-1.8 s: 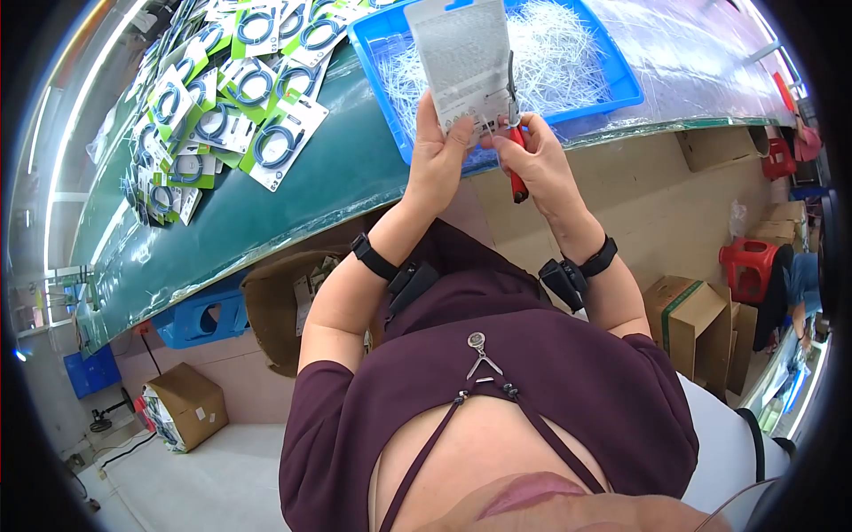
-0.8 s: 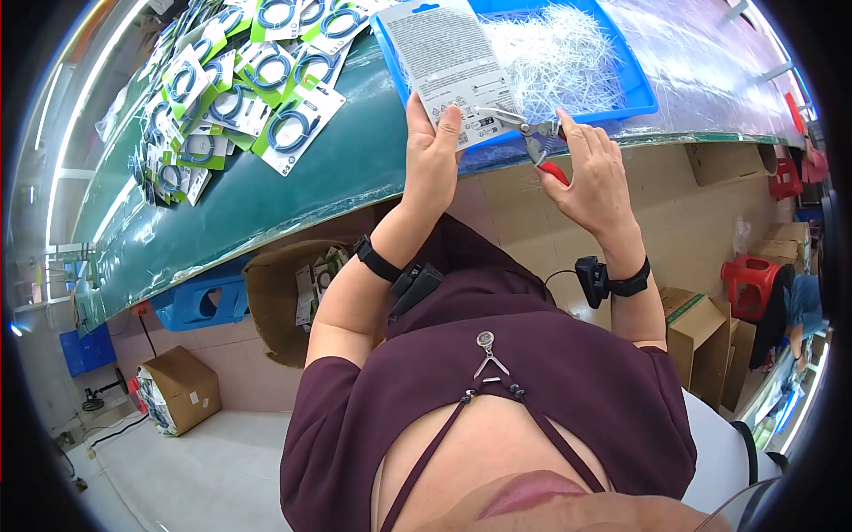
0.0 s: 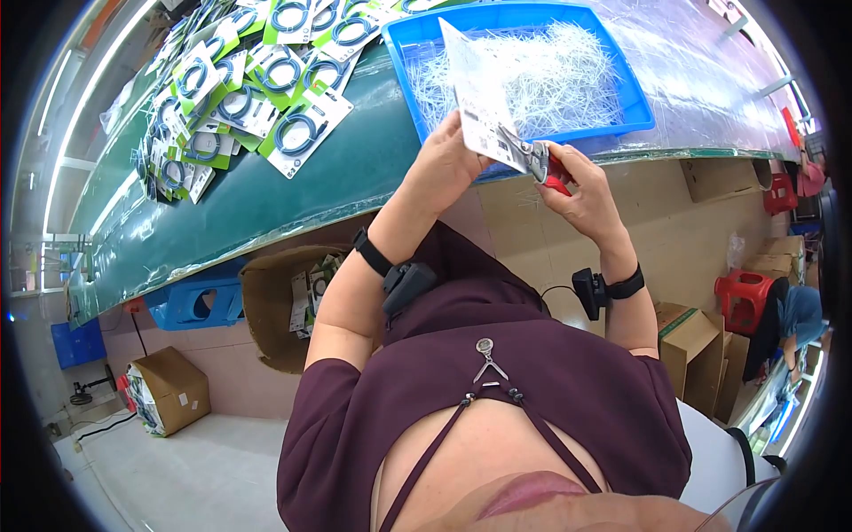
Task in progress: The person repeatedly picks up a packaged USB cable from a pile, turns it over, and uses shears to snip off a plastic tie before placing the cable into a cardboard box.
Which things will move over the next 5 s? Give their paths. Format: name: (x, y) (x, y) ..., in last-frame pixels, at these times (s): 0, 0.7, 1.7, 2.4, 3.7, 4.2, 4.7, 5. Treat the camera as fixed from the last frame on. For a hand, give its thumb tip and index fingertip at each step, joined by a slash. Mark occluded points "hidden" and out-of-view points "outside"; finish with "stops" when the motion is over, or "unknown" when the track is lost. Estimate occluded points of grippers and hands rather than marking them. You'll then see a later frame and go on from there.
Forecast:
red-handled shears: (541, 162) (546, 158) (529, 177) (528, 177) (544, 148) (549, 145) stops
blue USB cable on green-white card: (481, 100) (485, 87) (449, 113) (453, 114) (461, 90) (465, 97) stops
left hand: (469, 114)/(489, 104) (469, 99)/(470, 83) (453, 111)/(474, 62) (454, 111)/(466, 56) (452, 102)/(426, 75) (453, 112)/(436, 83) (451, 111)/(437, 87) unknown
right hand: (547, 184)/(545, 144) (541, 173)/(540, 148) (539, 205)/(531, 161) (538, 203)/(533, 163) (551, 173)/(565, 126) (564, 174)/(570, 119) stops

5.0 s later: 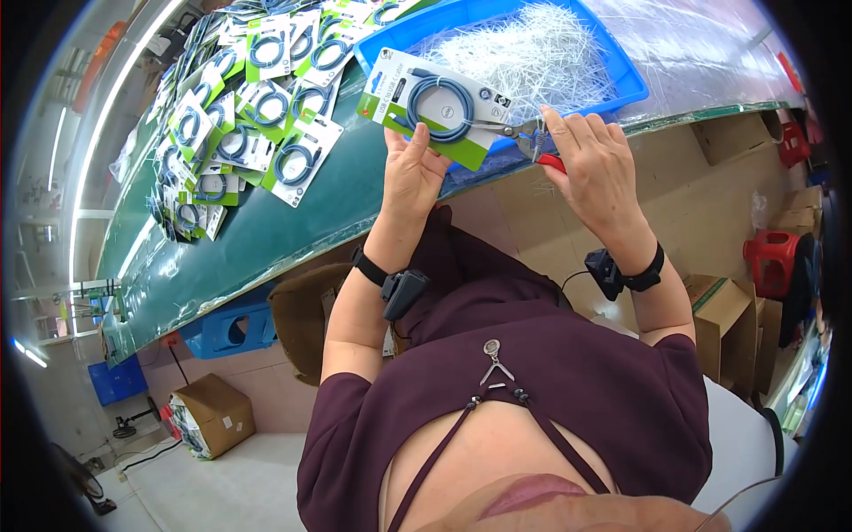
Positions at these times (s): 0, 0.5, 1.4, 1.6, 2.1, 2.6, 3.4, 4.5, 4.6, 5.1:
red-handled shears: (532, 138) (532, 135) (514, 118) (499, 103) (527, 69) (533, 71) (531, 114) (498, 126) (499, 134) (498, 145)
blue USB cable on green-white card: (434, 105) (429, 105) (438, 128) (422, 125) (248, 278) hidden hidden hidden hidden hidden
blue USB cable on green-white card: (300, 160) (300, 160) (300, 160) (300, 160) (300, 160) (300, 160) (323, 117) (420, 91) stops
right hand: (555, 166)/(546, 107) (544, 151)/(540, 105) (487, 120)/(496, 104) (474, 113)/(491, 94) (505, 53)/(509, 40) (548, 46)/(506, 60) (532, 120)/(523, 86) (508, 153)/(513, 116) (515, 161)/(519, 121) (510, 178)/(511, 132)

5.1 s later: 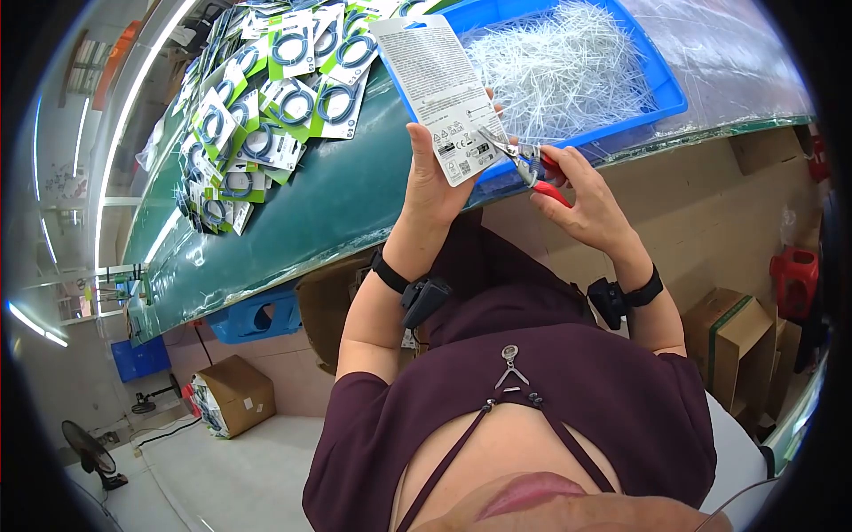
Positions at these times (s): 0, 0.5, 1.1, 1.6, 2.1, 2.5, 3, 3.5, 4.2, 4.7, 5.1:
red-handled shears: (528, 162) (535, 169) (527, 151) (536, 158) (542, 156) (571, 136) (562, 154) (560, 148) (576, 115) (528, 117) (468, 106)
blue USB cable on green-white card: (441, 98) (454, 98) (467, 102) (469, 99) (490, 97) (484, 89) (453, 84) (452, 84) (437, 75) (459, 96) (377, 122)
left hand: (402, 124)/(468, 86) (438, 132)/(459, 83) (457, 141)/(472, 89) (465, 149)/(469, 85) (491, 143)/(469, 83) (483, 113)/(477, 89) (449, 110)/(438, 88) (454, 112)/(439, 87) (451, 110)/(427, 84) (491, 149)/(464, 117) (406, 163)/(381, 141)
right hand: (540, 198)/(543, 148) (542, 198)/(545, 156) (532, 188)/(541, 136) (540, 194)/(548, 143) (543, 182)/(546, 142) (561, 160)/(561, 134) (572, 180)/(582, 134) (579, 172)/(579, 122) (549, 146)/(548, 117) (504, 122)/(510, 108) (462, 120)/(466, 98)

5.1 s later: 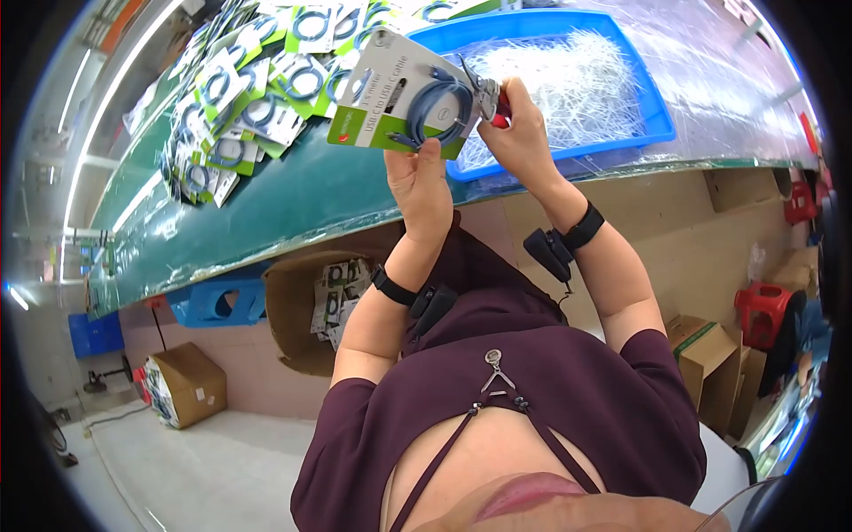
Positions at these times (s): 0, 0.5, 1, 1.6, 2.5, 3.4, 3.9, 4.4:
red-handled shears: (491, 101) (580, 89) (577, 118) (617, 121) (536, 125) (552, 132) (546, 135) (554, 152)
blue USB cable on green-white card: (406, 98) (265, 300) hidden hidden hidden hidden hidden hidden
blue USB cable on green-white card: (363, 40) (363, 40) (363, 40) (335, 14) (473, 79) (514, 96) (517, 101) (506, 90)
left hand: (432, 138)/(410, 114) (265, 314)/(242, 305) (358, 80)/(340, 58) (354, 20)/(336, 20) (426, 98)/(490, 94) (463, 101)/(520, 111) (471, 106)/(526, 114) (456, 93)/(520, 102)
right hand: (484, 112)/(491, 94) (558, 85)/(559, 72) (609, 96)/(546, 95) (625, 141)/(588, 111) (547, 158)/(557, 110) (552, 161)/(569, 118) (545, 160)/(561, 120) (555, 179)/(570, 132)

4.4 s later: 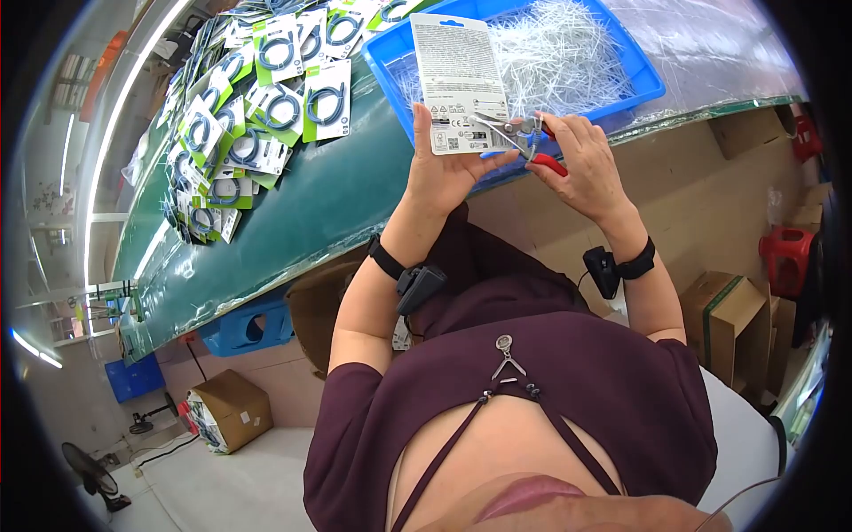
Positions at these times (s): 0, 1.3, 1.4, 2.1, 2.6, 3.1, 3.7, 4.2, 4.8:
red-handled shears: (530, 137) (536, 127) (535, 126) (552, 96) (532, 97) (509, 83) (502, 90) (502, 86) (515, 159)
blue USB cable on green-white card: (461, 85) hidden hidden (425, 74) (432, 101) (425, 106) (427, 107) (437, 101) (396, 96)
right hand: (537, 164)/(542, 112) (546, 154)/(554, 103) (544, 153)/(551, 101) (527, 123)/(526, 97) (506, 107)/(510, 89) (497, 107)/(518, 74) (506, 117)/(513, 73) (507, 113)/(517, 72) (512, 172)/(501, 155)

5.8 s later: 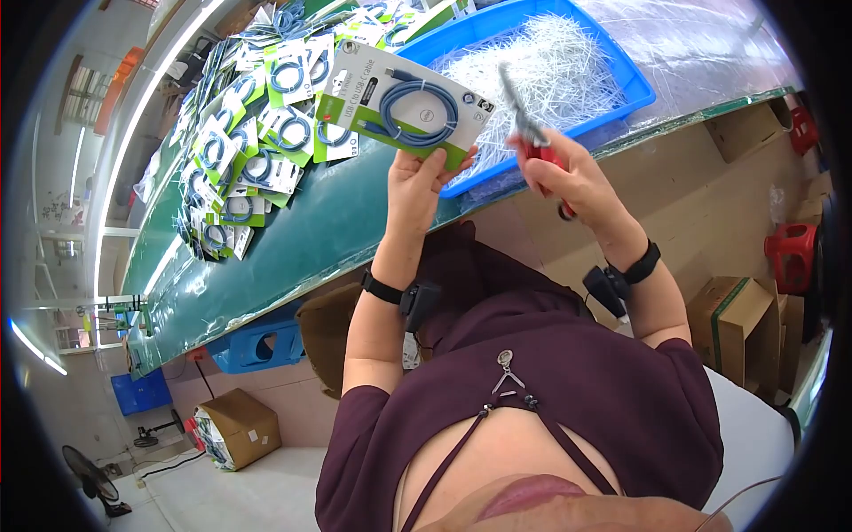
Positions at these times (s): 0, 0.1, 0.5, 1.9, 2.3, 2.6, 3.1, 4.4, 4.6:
red-handled shears: (531, 136) (515, 121) (465, 140) (588, 128) (484, 149) (490, 140) (502, 134) (524, 158) (518, 156)
blue USB cable on green-white card: (405, 104) (416, 107) (400, 139) hidden hidden hidden hidden hidden hidden
blue USB cable on green-white card: (334, 137) (334, 137) hidden (326, 120) (341, 126) (385, 113) (419, 102) (451, 91) (460, 93)
left hand: (443, 151)/(444, 129) (453, 153)/(450, 132) (444, 176)/(441, 158) (359, 134)/(311, 124) (322, 152)/(373, 117) (352, 150)/(416, 112) (385, 145)/(444, 113) (413, 114)/(468, 95) (420, 114)/(475, 95)
right hand: (526, 163)/(511, 149) (505, 144)/(507, 106) (472, 154)/(461, 117) (601, 141)/(561, 118) (496, 173)/(495, 125) (502, 169)/(509, 119) (515, 162)/(519, 119) (537, 182)/(543, 138) (532, 182)/(538, 137)

